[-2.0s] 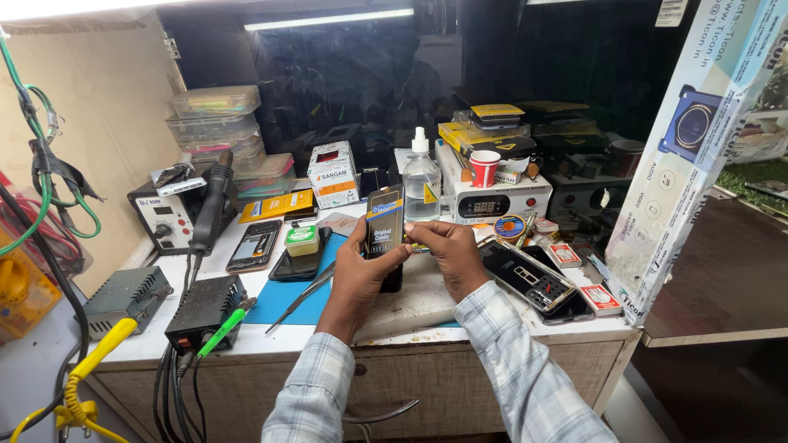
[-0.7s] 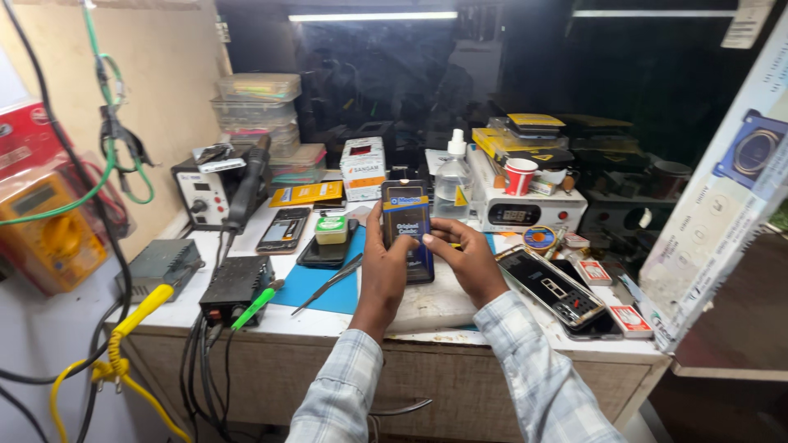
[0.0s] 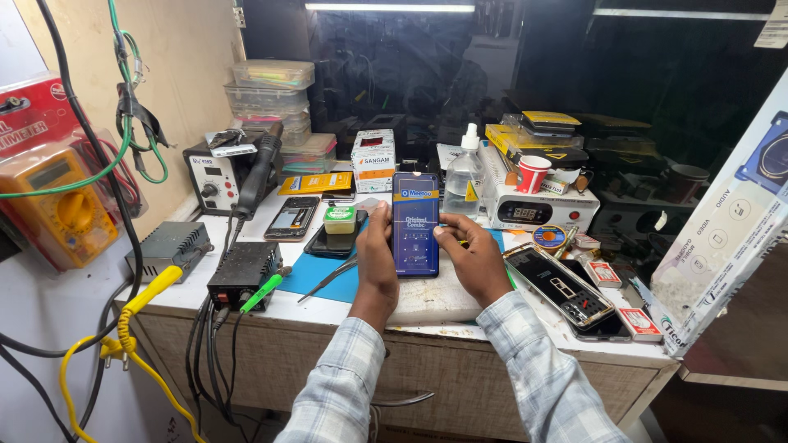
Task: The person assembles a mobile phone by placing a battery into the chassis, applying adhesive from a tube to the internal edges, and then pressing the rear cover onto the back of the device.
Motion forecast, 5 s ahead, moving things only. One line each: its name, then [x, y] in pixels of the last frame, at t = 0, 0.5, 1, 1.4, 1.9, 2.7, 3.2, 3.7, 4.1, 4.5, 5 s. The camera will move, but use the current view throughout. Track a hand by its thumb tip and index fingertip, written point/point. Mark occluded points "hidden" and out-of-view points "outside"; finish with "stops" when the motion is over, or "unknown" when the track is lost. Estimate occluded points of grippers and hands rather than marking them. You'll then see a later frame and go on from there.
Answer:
left hand: [378, 204]/[409, 214] [367, 208]/[405, 211] [369, 207]/[408, 211] [386, 213]/[412, 220] [406, 237]/[418, 214] [416, 239]/[421, 214] [415, 242]/[420, 215] [411, 241]/[415, 214] [395, 216]/[406, 219] [387, 213]/[405, 214] [389, 212]/[409, 215]
right hand: [437, 232]/[437, 218] [408, 271]/[433, 213] [405, 266]/[434, 212] [422, 249]/[441, 214] [430, 238]/[443, 216] [424, 246]/[442, 217] [425, 252]/[443, 217] [428, 250]/[436, 215] [428, 272]/[433, 206] [428, 272]/[430, 205] [430, 236]/[433, 208]

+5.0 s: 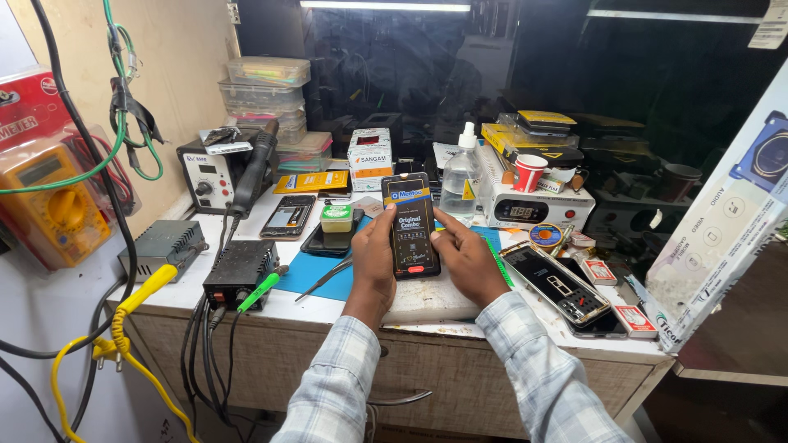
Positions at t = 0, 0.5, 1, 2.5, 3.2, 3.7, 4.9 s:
smartphone with printed screen film: [411, 225] [413, 224] [424, 227] [427, 231] [425, 231] [426, 230] [394, 226]
left hand: [388, 210]/[408, 213] [415, 219]/[416, 210] [448, 247]/[402, 193] [449, 249]/[409, 194] [448, 251]/[407, 194] [448, 249]/[407, 195] [412, 214]/[410, 211]
right hand: [429, 234]/[432, 206] [437, 237]/[432, 206] [457, 224]/[445, 212] [451, 229]/[443, 219] [451, 229]/[444, 218] [451, 229]/[443, 218] [552, 298]/[570, 267]

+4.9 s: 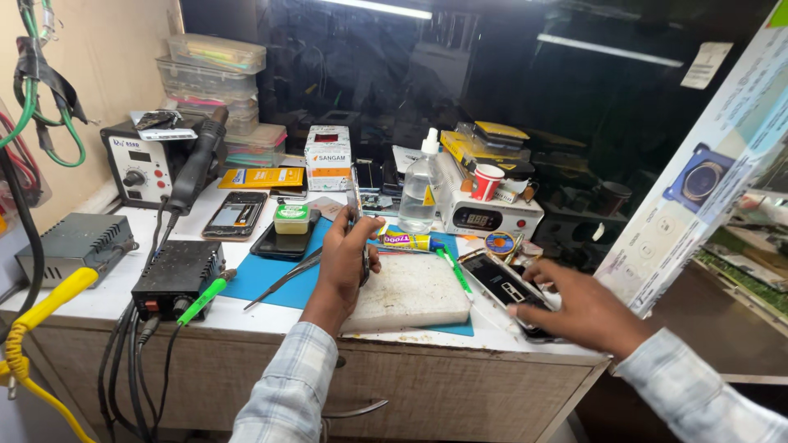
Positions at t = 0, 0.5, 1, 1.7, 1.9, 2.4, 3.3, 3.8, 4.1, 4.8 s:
thin gold phone frame: [505, 289] [506, 284] [509, 288] [440, 220] [417, 209] [379, 234] [384, 238] [386, 238] [386, 240] [392, 248]
left hand: [379, 220]/[375, 216] [373, 219]/[371, 212] [373, 222]/[370, 216] [355, 221]/[382, 231] [347, 202]/[378, 226] [354, 202]/[379, 215] [369, 204]/[383, 217] [373, 204]/[389, 225] [376, 208]/[389, 224] [389, 221]/[389, 220]
right hand: [511, 309]/[527, 278] [516, 324]/[540, 312] [517, 309]/[545, 293] [473, 248]/[458, 187] [434, 250]/[447, 195] [377, 265]/[413, 229] [517, 297]/[529, 297] [535, 279]/[538, 272] [518, 289]/[523, 286] [409, 238]/[416, 237]

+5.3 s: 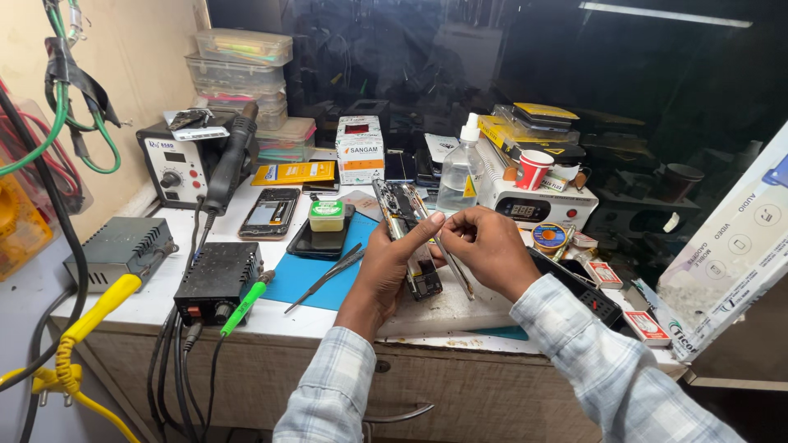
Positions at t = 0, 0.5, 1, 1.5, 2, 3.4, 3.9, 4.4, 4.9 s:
smartphone with printed screen film: [408, 240] [409, 241] [409, 241] [409, 242] [407, 240] [380, 246] [407, 222] [455, 213] [455, 215]
thin gold phone frame: [438, 247] [439, 247] [439, 249] [438, 249] [437, 247] [447, 233] [456, 230] [468, 221] [458, 218]
left hand: [438, 217]/[433, 220] [438, 217]/[432, 221] [441, 218]/[434, 222] [440, 219]/[433, 222] [435, 216]/[433, 218] [335, 208]/[397, 215] [405, 178]/[408, 193] [452, 188]/[436, 172] [451, 186]/[427, 165]
right hand: [444, 234]/[451, 234] [444, 233]/[447, 231] [445, 232]/[443, 238] [447, 231]/[443, 239] [447, 229]/[442, 239] [504, 263]/[477, 264] [505, 259]/[482, 261] [502, 251]/[479, 251] [492, 257]/[471, 255]

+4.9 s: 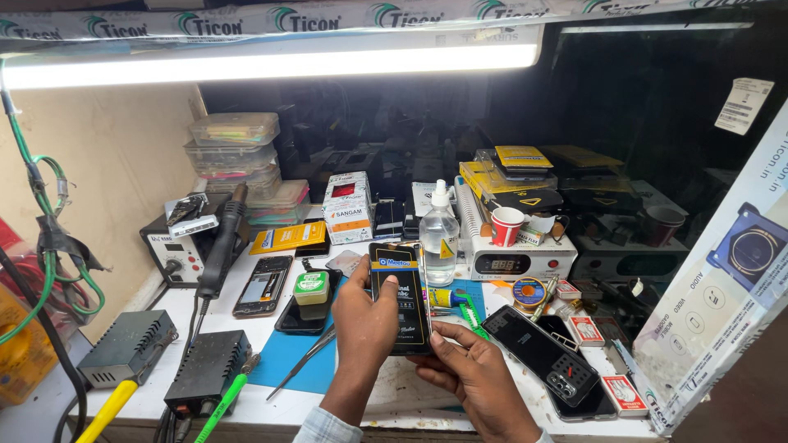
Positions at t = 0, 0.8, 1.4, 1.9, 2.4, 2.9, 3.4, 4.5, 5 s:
smartphone with printed screen film: [401, 299] [393, 303] [388, 304] [389, 308] [383, 313] [383, 316] [380, 321] stops
left hand: [391, 278]/[373, 255] [383, 281]/[361, 257] [380, 285]/[351, 262] [380, 293]/[355, 265] [371, 297]/[344, 265] [352, 296]/[347, 277] [381, 298]/[367, 289] [351, 273]/[359, 259] [346, 281]/[357, 263]
right hand: [439, 337]/[425, 331] [431, 344]/[417, 339] [420, 351]/[413, 339] [416, 355]/[412, 341] [413, 360]/[407, 340] [412, 359]/[408, 337] [414, 360]/[409, 338] [407, 338]/[408, 319] [412, 339]/[407, 320]

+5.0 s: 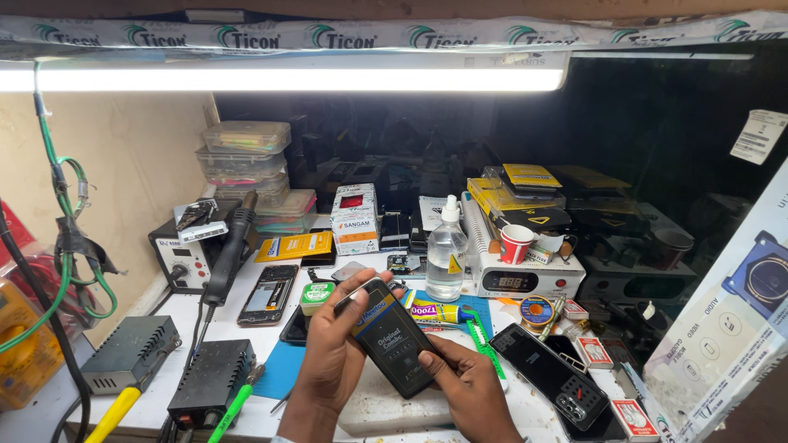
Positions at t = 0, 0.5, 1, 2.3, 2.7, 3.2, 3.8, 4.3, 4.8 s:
smartphone with printed screen film: [389, 336] [401, 336] [407, 332] [409, 329] [418, 318] [410, 301] [412, 336] [414, 339] [423, 345]
left hand: [360, 294]/[371, 277] [363, 298]/[376, 282] [355, 293]/[378, 288] [373, 304]/[378, 292] [404, 327]/[415, 317] [378, 314]/[383, 301] [391, 367]/[410, 336] [393, 361]/[409, 339] [412, 334]/[413, 334]
right hand: [423, 355]/[417, 336] [434, 351]/[425, 332] [439, 349]/[427, 333] [441, 348]/[429, 332] [442, 339]/[430, 329] [430, 346]/[430, 330] [424, 350]/[415, 325] [427, 349]/[417, 325] [435, 339]/[426, 324]

